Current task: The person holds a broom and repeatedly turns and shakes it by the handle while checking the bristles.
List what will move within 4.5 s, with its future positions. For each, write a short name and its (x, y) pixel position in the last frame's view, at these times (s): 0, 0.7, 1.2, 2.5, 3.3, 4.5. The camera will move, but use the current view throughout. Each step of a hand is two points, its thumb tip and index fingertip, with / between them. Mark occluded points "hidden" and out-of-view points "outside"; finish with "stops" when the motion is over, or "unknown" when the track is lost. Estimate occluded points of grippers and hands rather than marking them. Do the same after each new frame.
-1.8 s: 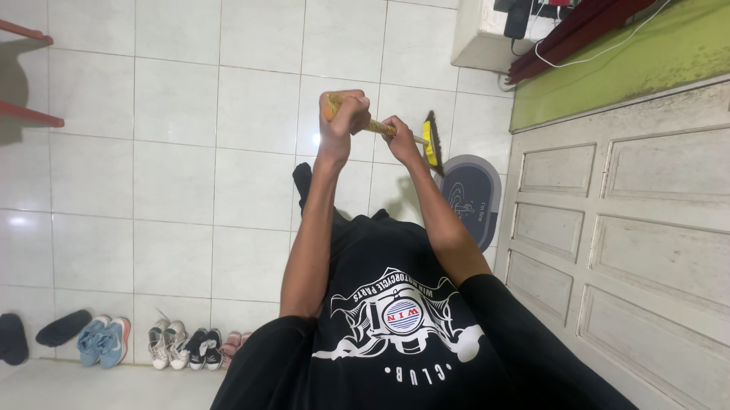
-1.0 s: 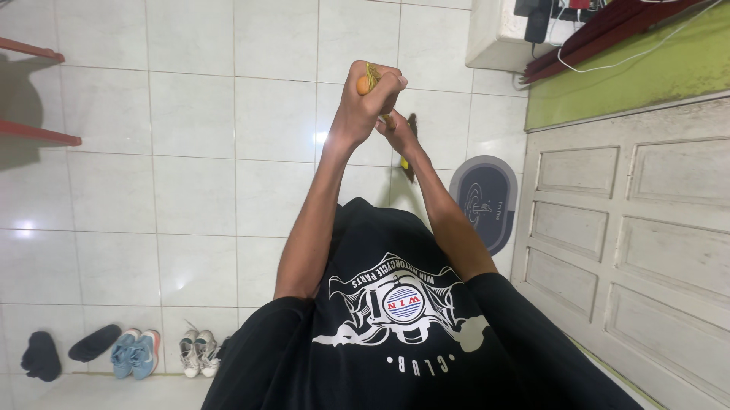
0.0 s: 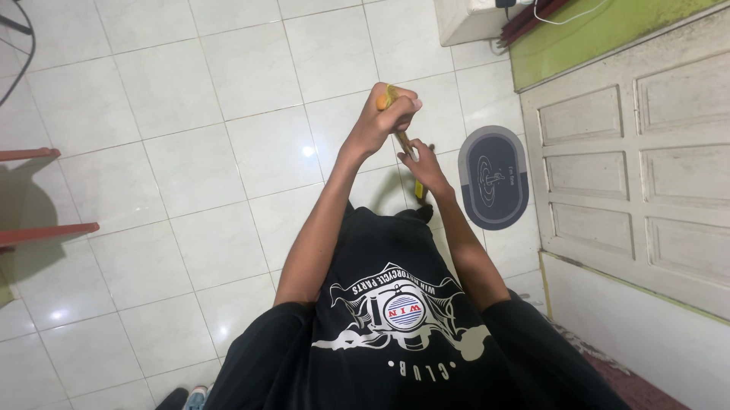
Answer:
yellow broom with dark bristles: (405, 142) (399, 146) (388, 155) (434, 64) (463, 31) (485, 55)
left hand: (414, 102)/(387, 119) (418, 108)/(384, 124) (415, 117)/(382, 133) (484, 32)/(451, 53) (525, 8)/(493, 40) (541, 24)/(531, 46)
right hand: (397, 155)/(406, 149) (398, 156)/(402, 149) (384, 154)/(387, 153) (404, 103)/(399, 90) (433, 62)/(415, 53) (489, 72)/(480, 68)

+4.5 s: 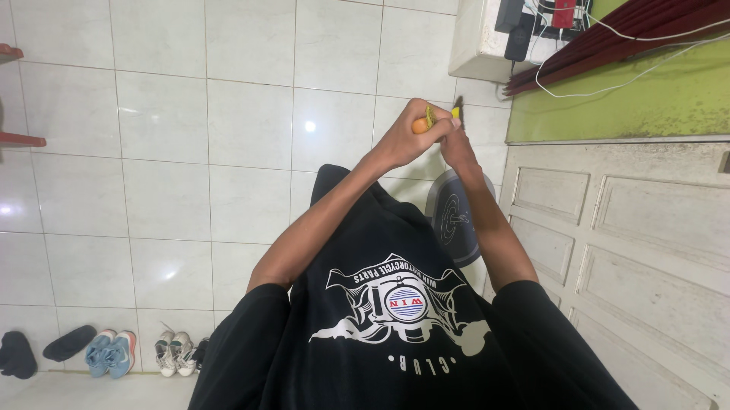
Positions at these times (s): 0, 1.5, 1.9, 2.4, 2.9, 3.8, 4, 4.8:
yellow broom with dark bristles: (431, 121) (318, 64) (258, 53) (196, 42) (134, 31) (43, 27) (16, 13) (312, 113)
left hand: (457, 124)/(447, 140) (304, 8)/(275, 50) outside outside outside outside outside (248, 108)/(254, 142)
right hand: (448, 131)/(443, 124) (335, 97)/(332, 95) (295, 86)/(294, 80) (243, 74)/(248, 72) (193, 66)/(198, 60) (109, 34)/(107, 34) (128, 50)/(128, 43) (346, 112)/(340, 105)

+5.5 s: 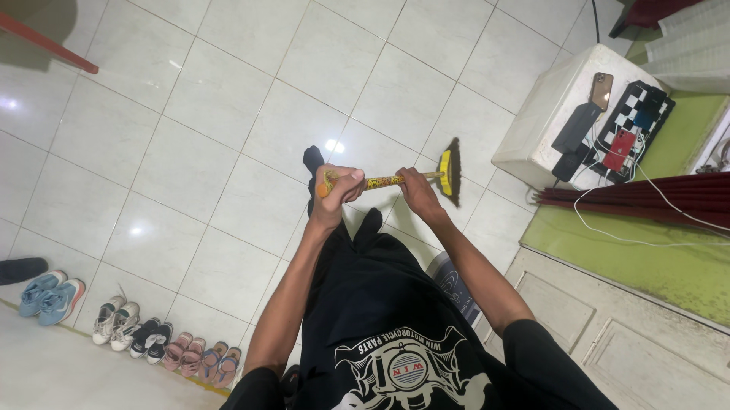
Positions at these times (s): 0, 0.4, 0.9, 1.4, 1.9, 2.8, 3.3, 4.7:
yellow broom with dark bristles: (388, 181) (383, 179) (380, 180) (400, 186) (398, 183) (402, 213) (423, 221) (337, 185)
left hand: (357, 173)/(339, 201) (363, 170)/(343, 199) (332, 172)/(322, 206) (381, 178)/(366, 205) (390, 176)/(368, 205) (379, 214)/(358, 239) (414, 217)/(392, 239) (324, 168)/(316, 193)
right hand: (400, 184)/(399, 176) (391, 182)/(387, 171) (393, 185)/(392, 179) (404, 189)/(405, 174) (402, 185)/(400, 169) (409, 212)/(410, 201) (429, 222)/(431, 209) (347, 181)/(336, 169)

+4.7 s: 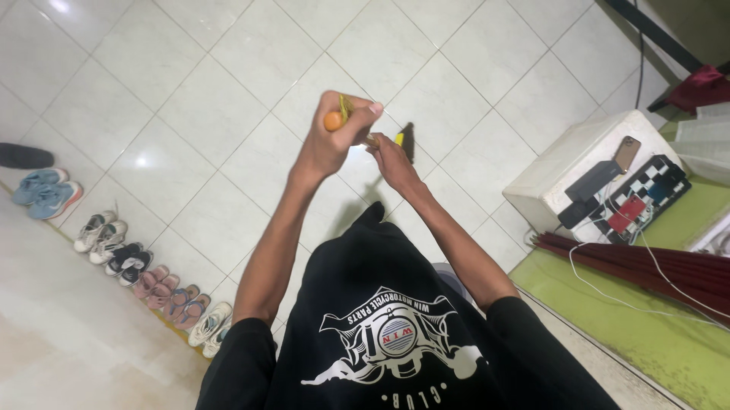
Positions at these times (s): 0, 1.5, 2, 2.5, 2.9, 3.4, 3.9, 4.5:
yellow broom with dark bristles: (371, 141) (258, 53) (213, 61) (156, 75) (113, 91) (187, 94) (181, 89) (128, 97)
left hand: (375, 106)/(359, 128) (173, 2)/(175, 47) (104, 14)/(113, 58) (11, 21)/(26, 70) outside (54, 75)/(73, 113) (55, 69)/(69, 112) outside/(6, 101)
right hand: (375, 148)/(368, 134) (292, 72)/(295, 63) (262, 81)/(258, 62) (216, 96)/(211, 79) (184, 105)/(182, 96) (247, 103)/(243, 96) (237, 106)/(232, 89) (187, 116)/(184, 105)

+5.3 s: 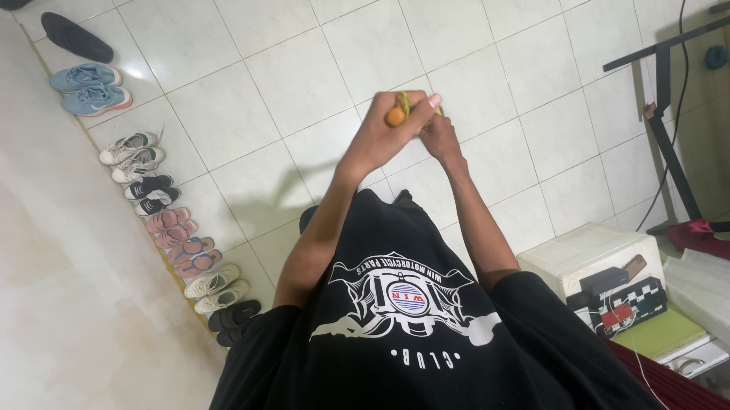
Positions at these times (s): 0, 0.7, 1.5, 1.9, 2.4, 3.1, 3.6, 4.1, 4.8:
yellow broom with dark bristles: (407, 113) (394, 118) (362, 131) (388, 157) (436, 181) (429, 151) (418, 154) (402, 177) (402, 203)
left hand: (435, 98)/(411, 131) (419, 100)/(389, 132) (387, 119)/(365, 136) (433, 149)/(405, 192) (426, 203)/(421, 235) (425, 176)/(429, 194) (427, 188)/(434, 201) (404, 205)/(417, 226) (405, 223)/(412, 254)
right hand: (414, 129)/(418, 123) (398, 121)/(395, 118) (356, 137)/(355, 131) (365, 163)/(364, 160) (433, 167)/(434, 159) (428, 132)/(423, 130) (412, 137)/(403, 132) (391, 164)/(388, 161) (387, 194)/(383, 187)

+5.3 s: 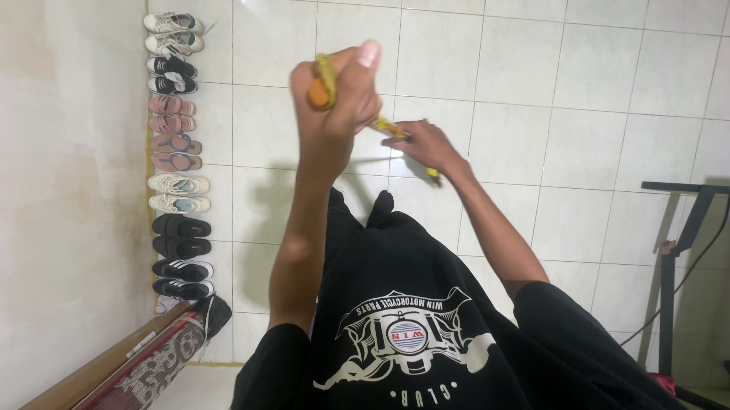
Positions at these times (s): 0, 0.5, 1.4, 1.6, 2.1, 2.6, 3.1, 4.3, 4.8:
yellow broom with dark bristles: (388, 128) (460, 142) (441, 141) (421, 140) (373, 139) (296, 136) (220, 139) (265, 152) (218, 151)
left hand: (368, 53)/(344, 111) (467, 105)/(442, 133) (455, 100)/(427, 130) (416, 104)/(397, 137) (345, 104)/(333, 144) (215, 97)/(211, 139) (96, 102)/(102, 144) (174, 128)/(166, 154) (107, 120)/(104, 153)
right hand: (383, 147)/(388, 137) (450, 149)/(453, 145) (434, 145)/(436, 140) (417, 147)/(419, 140) (377, 141)/(376, 132) (322, 141)/(321, 137) (261, 143)/(263, 138) (305, 154)/(305, 151) (266, 152)/(264, 146)

